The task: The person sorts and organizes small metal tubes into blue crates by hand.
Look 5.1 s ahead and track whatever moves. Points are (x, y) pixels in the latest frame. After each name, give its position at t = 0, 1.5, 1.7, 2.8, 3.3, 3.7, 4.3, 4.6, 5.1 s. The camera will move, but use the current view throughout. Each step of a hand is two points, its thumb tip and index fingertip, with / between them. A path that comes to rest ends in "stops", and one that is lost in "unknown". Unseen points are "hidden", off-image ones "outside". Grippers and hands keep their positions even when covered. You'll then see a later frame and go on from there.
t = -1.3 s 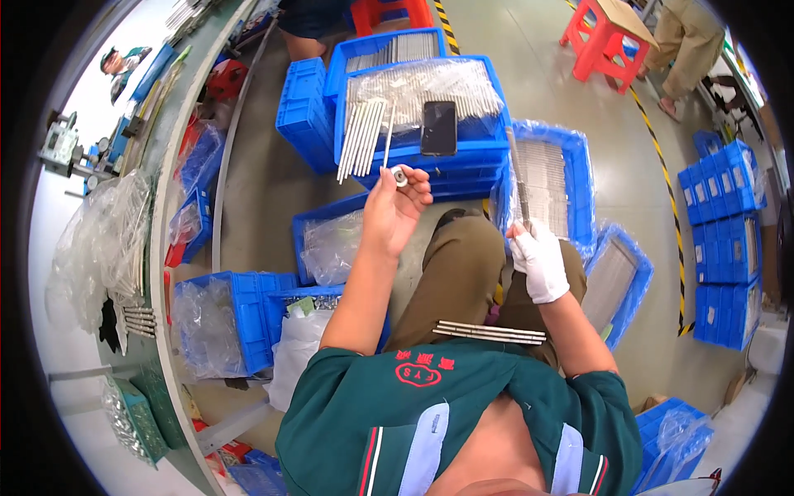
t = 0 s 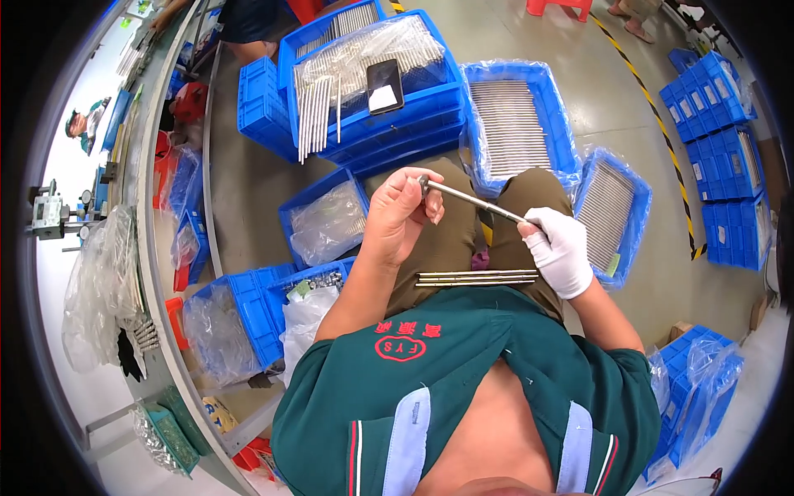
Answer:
small metal ring gauge: (423, 184) (471, 226) (475, 226) (417, 189) (419, 153) (377, 149) (360, 153) stops
single metal tube: (478, 202) (478, 232) (468, 228) (462, 254) hidden hidden hidden hidden hidden
small bunch of metal tubes: (476, 278) (476, 278) (476, 278) (471, 270) (620, 229) (608, 198) (611, 175) hidden hidden
left hand: (411, 179)/(436, 177) (469, 236)/(475, 212) (474, 234)/(479, 215) (417, 190)/(425, 186) (424, 156)/(421, 148) (383, 154)/(377, 149) (366, 156)/(358, 153) (359, 157)/(353, 154) (361, 162)/(354, 156)
right hand: (522, 227)/(529, 224) (528, 250)/(536, 252) (514, 245)/(519, 251) (495, 283)/(503, 272) (610, 248)/(612, 254) (600, 216)/(602, 219) (612, 189)/(614, 186) (604, 193)/(608, 189) (602, 187)/(605, 182)

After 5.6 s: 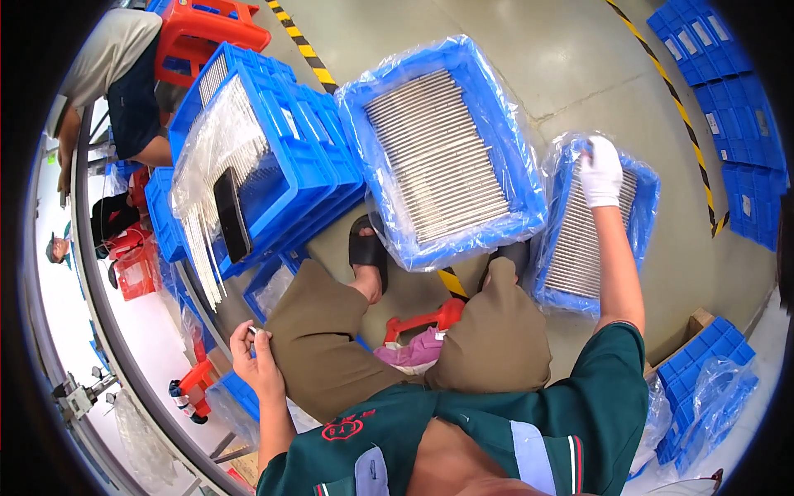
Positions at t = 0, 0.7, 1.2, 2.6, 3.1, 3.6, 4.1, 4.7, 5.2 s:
small metal ring gauge: (253, 330) (252, 339) (249, 341) (254, 333) (257, 321) (272, 404) (295, 405) (289, 390) (322, 403)
bunch of metal tubes: hidden (435, 156) (432, 154) (511, 174) (465, 276) (360, 384) (341, 410) (341, 385) (343, 374)
left hand: (260, 332)/(252, 321) (258, 340)/(249, 330) (255, 342)/(247, 331) (257, 335)/(251, 323) (261, 325)/(259, 312) (258, 408)/(280, 397) (284, 411)/(296, 392) (288, 402)/(292, 377) (324, 417)/(324, 388)
right hand: (582, 153)/(588, 140) (463, 151)/(465, 152) (460, 146)/(462, 147) (537, 169)/(542, 167) (505, 310)/(504, 311) (409, 411)/(415, 394) (397, 431)/(407, 422) (384, 409)/(404, 403) (379, 406)/(396, 393)

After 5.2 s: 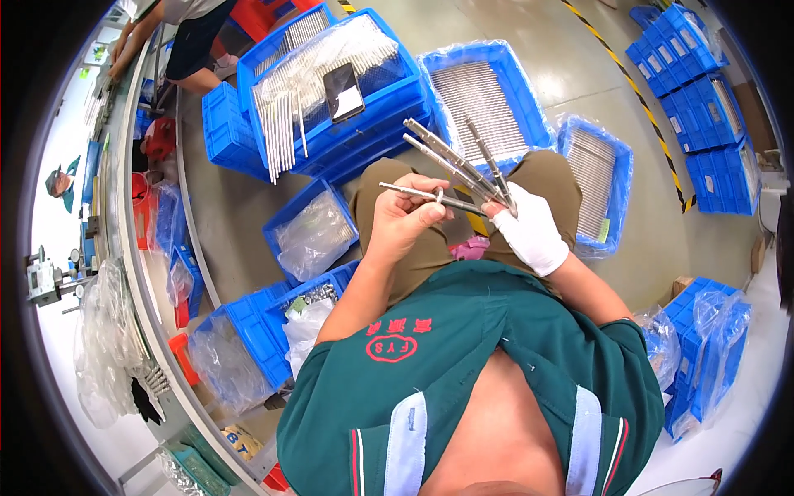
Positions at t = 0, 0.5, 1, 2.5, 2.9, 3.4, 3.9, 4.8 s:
small metal ring gauge: (439, 196) (395, 164) (422, 181) (418, 190) (441, 208) (397, 181) (413, 188) (412, 174)
bunch of metal tubes: (459, 174) (467, 185) (462, 192) (459, 212) (448, 220) (454, 229) (451, 230) (457, 208)
left hand: (441, 207)/(442, 183) (383, 163)/(405, 157) (420, 186)/(423, 173) (418, 200)/(425, 184) (442, 220)/(445, 202) (392, 185)/(407, 176) (413, 200)/(424, 180) (407, 167)/(418, 171)
right hand: (486, 205)/(494, 204) (504, 214)/(512, 222) (499, 216)/(506, 229) (498, 224)/(507, 240) (485, 226)/(498, 243) (492, 241)/(504, 255) (491, 240)/(504, 256) (490, 220)/(507, 219)

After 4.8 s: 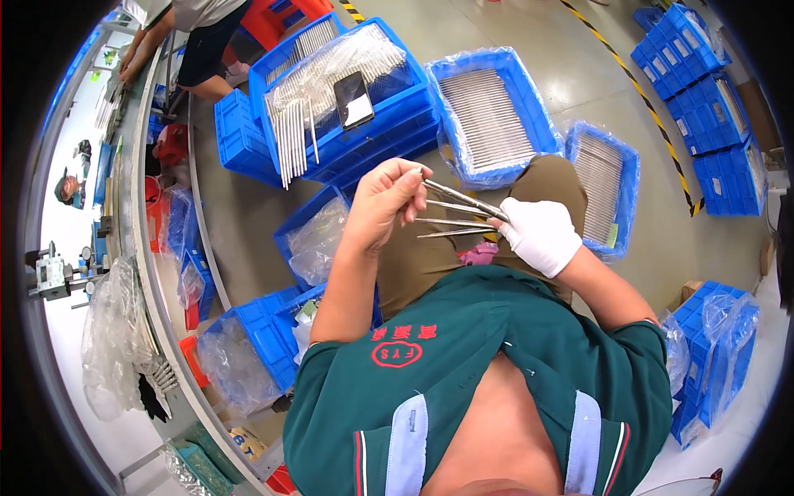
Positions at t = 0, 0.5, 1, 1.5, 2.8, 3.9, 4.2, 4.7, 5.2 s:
small metal ring gauge: (419, 177) (460, 193) hidden hidden hidden (428, 181) (470, 208) (417, 185) (463, 206)
bunch of metal tubes: (464, 211) (476, 211) (480, 214) (513, 119) (462, 189) (486, 181) (477, 178) (478, 189) (461, 191)
left hand: (415, 170)/(426, 175) (460, 196)/(466, 190) (383, 154)/(397, 155) (464, 157)/(490, 150) (437, 122)/(440, 121) (428, 182)/(437, 180) (472, 211)/(475, 197) (413, 184)/(426, 179) (463, 218)/(464, 200)
right hand: (497, 222)/(513, 222) (505, 224)/(518, 220) (509, 219)/(519, 225) (478, 167)/(484, 153) (484, 222)/(492, 230) (522, 201)/(527, 198) (507, 199)/(516, 196) (510, 215)/(529, 209) (497, 215)/(514, 213)

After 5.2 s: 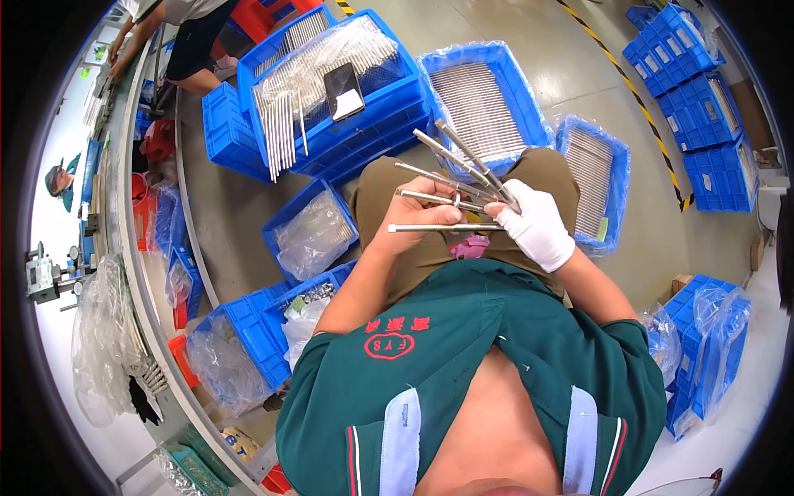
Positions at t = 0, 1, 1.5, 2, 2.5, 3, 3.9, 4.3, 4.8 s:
small metal ring gauge: (457, 200) (404, 189) (438, 209) (403, 185) (408, 186) (406, 189) (401, 198) (404, 226) (412, 214)
bunch of metal tubes: (454, 185) (461, 207) (447, 214) (454, 230) (457, 231) (454, 237) (446, 236) (441, 245) (451, 258)
single metal tube: hidden hidden hidden hidden hidden hidden hidden (439, 234) (448, 212)
left hand: (456, 212)/(457, 194) (402, 201)/(411, 178) (439, 225)/(444, 200) (394, 188)/(409, 176) (403, 195)/(415, 177) (403, 202)/(416, 178) (399, 199)/(408, 195) (402, 217)/(407, 223) (410, 212)/(416, 215)
right hand: (490, 209)/(507, 207) (498, 225)/(512, 230) (488, 230)/(499, 235) (490, 239)/(496, 248) (491, 241)/(497, 251) (489, 246)/(495, 257) (474, 240)/(480, 254) (478, 246)/(486, 241) (488, 217)/(500, 220)

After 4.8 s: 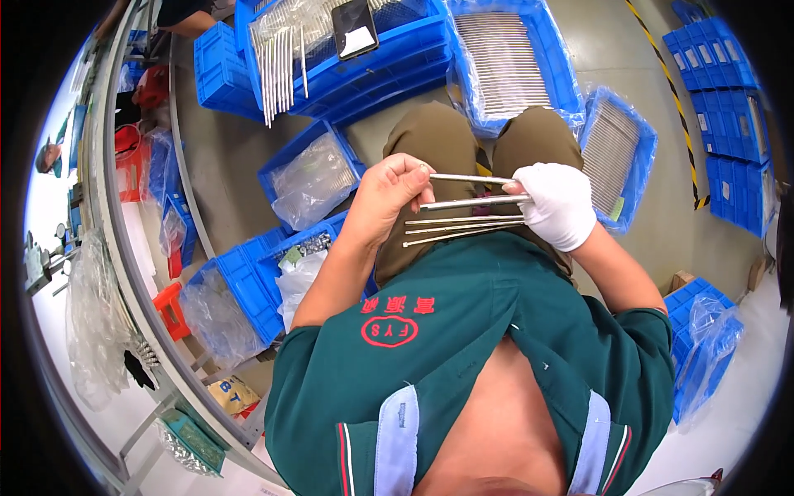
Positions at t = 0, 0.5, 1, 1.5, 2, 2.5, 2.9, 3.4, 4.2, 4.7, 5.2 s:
small metal ring gauge: (426, 172) (427, 164) hidden hidden hidden (336, 111) (383, 126) (403, 138) (344, 142) (373, 151) hidden
bunch of metal tubes: (464, 227) (464, 227) (464, 227) (464, 227) (464, 227) (464, 227) (464, 227) (464, 227) (464, 227) (442, 229) (578, 159)
single metal tube: (471, 179) (470, 181) (492, 156) (370, 63) (300, 51) (296, 64) (296, 64) (296, 64) (296, 64) hidden hidden
single metal tube: (474, 202) (481, 160) (513, 146) (402, 33) (419, 63) (444, 103) (435, 134) (443, 149) (457, 197) hidden hidden
left hand: (424, 171)/(431, 174) (432, 167)/(438, 162) (296, 126)/(307, 135) (424, 110)/(432, 115) (310, 78)/(318, 91) (318, 84)/(340, 101) (346, 94)/(402, 117) (375, 111)/(417, 126) (333, 144)/(353, 136) (366, 147)/(378, 139) (390, 105)/(397, 104)
right hand: (512, 186)/(525, 191) (505, 194)/(516, 205) (521, 176)/(533, 184) (390, 77)/(382, 71) (442, 98)/(446, 112) (480, 137)/(476, 141) (485, 156)/(490, 159) (498, 172)/(505, 173) (499, 205)/(506, 203) (475, 241)/(477, 225) (576, 192)/(582, 194)

